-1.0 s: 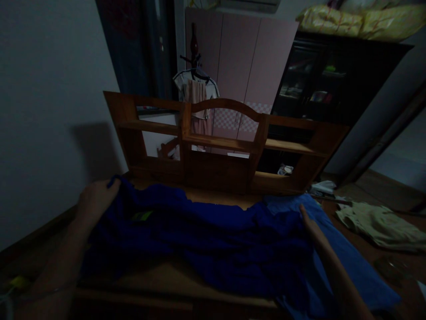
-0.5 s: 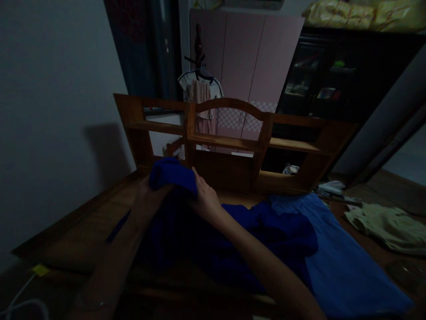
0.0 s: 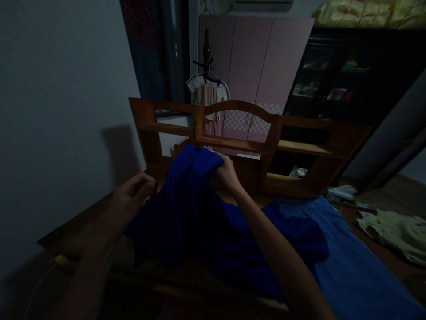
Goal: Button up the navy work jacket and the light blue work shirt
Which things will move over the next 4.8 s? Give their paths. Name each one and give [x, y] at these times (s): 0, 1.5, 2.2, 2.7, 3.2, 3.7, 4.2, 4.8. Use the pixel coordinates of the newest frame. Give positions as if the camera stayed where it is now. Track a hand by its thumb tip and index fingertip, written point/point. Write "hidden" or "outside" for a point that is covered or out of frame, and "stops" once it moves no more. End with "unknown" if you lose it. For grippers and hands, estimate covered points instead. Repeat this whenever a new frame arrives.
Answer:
right hand: [213, 164]/[205, 161] [196, 220]/[194, 197] [244, 160]/[244, 151] [230, 209]/[237, 204] [257, 172]/[257, 171] [230, 203]/[227, 199] [232, 228]/[234, 223] [234, 230]/[230, 216]

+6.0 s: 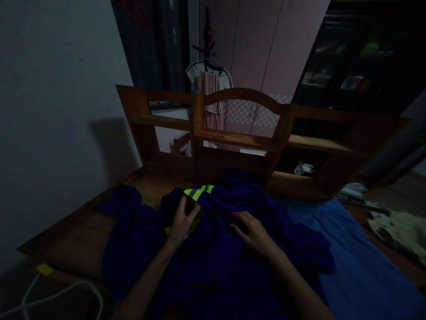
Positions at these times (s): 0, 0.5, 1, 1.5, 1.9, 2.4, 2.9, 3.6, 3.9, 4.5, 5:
left hand: [199, 205]/[194, 195] [199, 206]/[197, 205] [202, 211]/[202, 211] [210, 217]/[209, 221] [211, 219]/[212, 224] [213, 219]/[214, 221] [213, 219]/[214, 219] [207, 225]/[210, 219] [205, 227]/[212, 218] [200, 233]/[207, 226] [197, 242]/[203, 242]
right hand: [235, 226]/[231, 216] [234, 226]/[230, 217] [235, 222]/[231, 221] [216, 219]/[213, 215] [219, 221]/[214, 219] [219, 220]/[216, 218] [219, 220]/[216, 218] [219, 221]/[215, 215] [217, 225]/[212, 221] [213, 230]/[210, 231] [211, 240]/[207, 238]

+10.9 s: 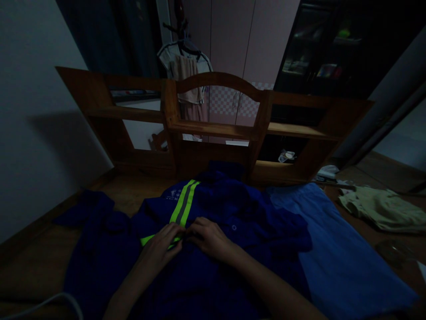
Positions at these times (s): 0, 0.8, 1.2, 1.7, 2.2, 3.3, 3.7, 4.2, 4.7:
navy work jacket with reflective stripes: [192, 244] [192, 245] [193, 246] [192, 247] [193, 248] [196, 248] [196, 246] [197, 246] [198, 250]
left hand: [180, 241]/[186, 234] [181, 237]/[186, 235] [181, 236]/[186, 235] [181, 237]/[186, 234] [183, 236]/[183, 236] [191, 230]/[197, 222] [180, 229]/[191, 218] [181, 237]/[195, 232] [185, 249]/[193, 245]
right hand: [189, 239]/[187, 235] [192, 236]/[188, 236] [191, 236]/[188, 236] [191, 236]/[188, 236] [190, 234]/[189, 230] [221, 243]/[210, 230] [221, 243]/[211, 231] [220, 239]/[212, 231] [219, 240]/[213, 233]

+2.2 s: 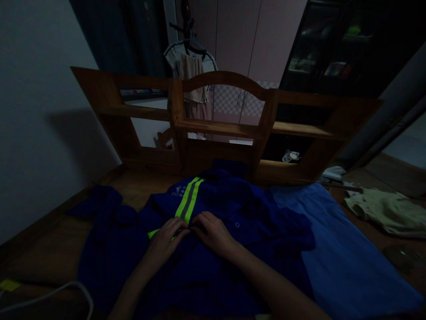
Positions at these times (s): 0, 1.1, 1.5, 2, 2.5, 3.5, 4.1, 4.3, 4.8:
left hand: [188, 230]/[188, 230] [195, 225]/[201, 217] [185, 223]/[195, 213] [186, 231]/[200, 226] [190, 242]/[198, 239] [207, 235]/[203, 233] [206, 235]/[198, 241] [205, 234]/[200, 233] [206, 240]/[204, 232]
right hand: [195, 228]/[193, 225] [225, 238]/[215, 225] [225, 238]/[215, 226] [224, 235]/[216, 227] [223, 235]/[216, 229] [222, 238]/[217, 237] stops

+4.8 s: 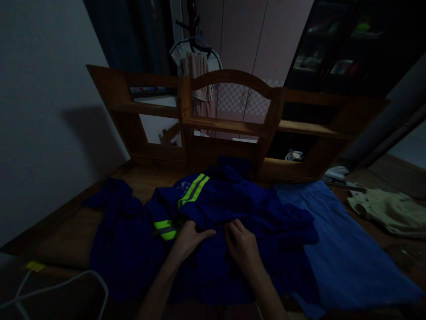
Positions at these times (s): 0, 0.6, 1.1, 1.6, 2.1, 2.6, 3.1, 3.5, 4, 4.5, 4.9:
left hand: [215, 230]/[212, 223] [207, 220]/[206, 218] [207, 221]/[206, 216] [208, 223]/[205, 215] [208, 223]/[205, 218] [207, 223]/[204, 222] [203, 220]/[201, 227] [198, 217]/[198, 216] [184, 216]/[182, 219] [200, 239]/[196, 229] [227, 246]/[235, 241]
right hand: [229, 230]/[223, 228] [226, 232]/[221, 233] [228, 224]/[223, 225] [217, 222]/[213, 221] [219, 225]/[210, 221] [221, 225]/[213, 220] [213, 225]/[210, 218] [224, 227]/[218, 218] [243, 230]/[240, 217] [241, 231]/[234, 225] [243, 250]/[236, 245]

